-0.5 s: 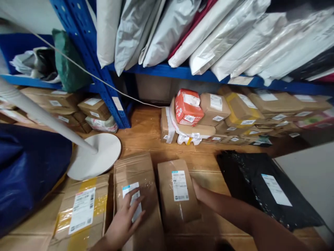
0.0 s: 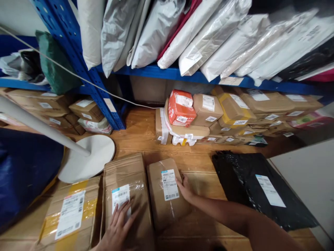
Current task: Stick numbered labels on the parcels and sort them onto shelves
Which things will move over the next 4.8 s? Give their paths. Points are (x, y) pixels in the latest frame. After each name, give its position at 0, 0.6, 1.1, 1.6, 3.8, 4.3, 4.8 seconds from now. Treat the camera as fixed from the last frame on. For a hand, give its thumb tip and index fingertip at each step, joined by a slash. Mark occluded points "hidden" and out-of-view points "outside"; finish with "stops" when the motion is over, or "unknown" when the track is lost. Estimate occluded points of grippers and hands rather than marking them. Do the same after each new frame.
long brown cardboard box: (127, 199) (130, 195) (141, 140) (141, 121) (145, 106) (145, 106) hidden
small brown cardboard box: (168, 191) (166, 190) (164, 184) stops
black plastic parcel: (262, 190) (262, 190) (262, 190) (262, 190) (151, 168) (140, 139) (142, 142)
left hand: (134, 237)/(138, 207) (114, 240)/(129, 220) (128, 160)/(137, 147) (143, 131)/(147, 126) (109, 228)/(108, 187) (89, 174)/(77, 153) (92, 167)/(90, 158)

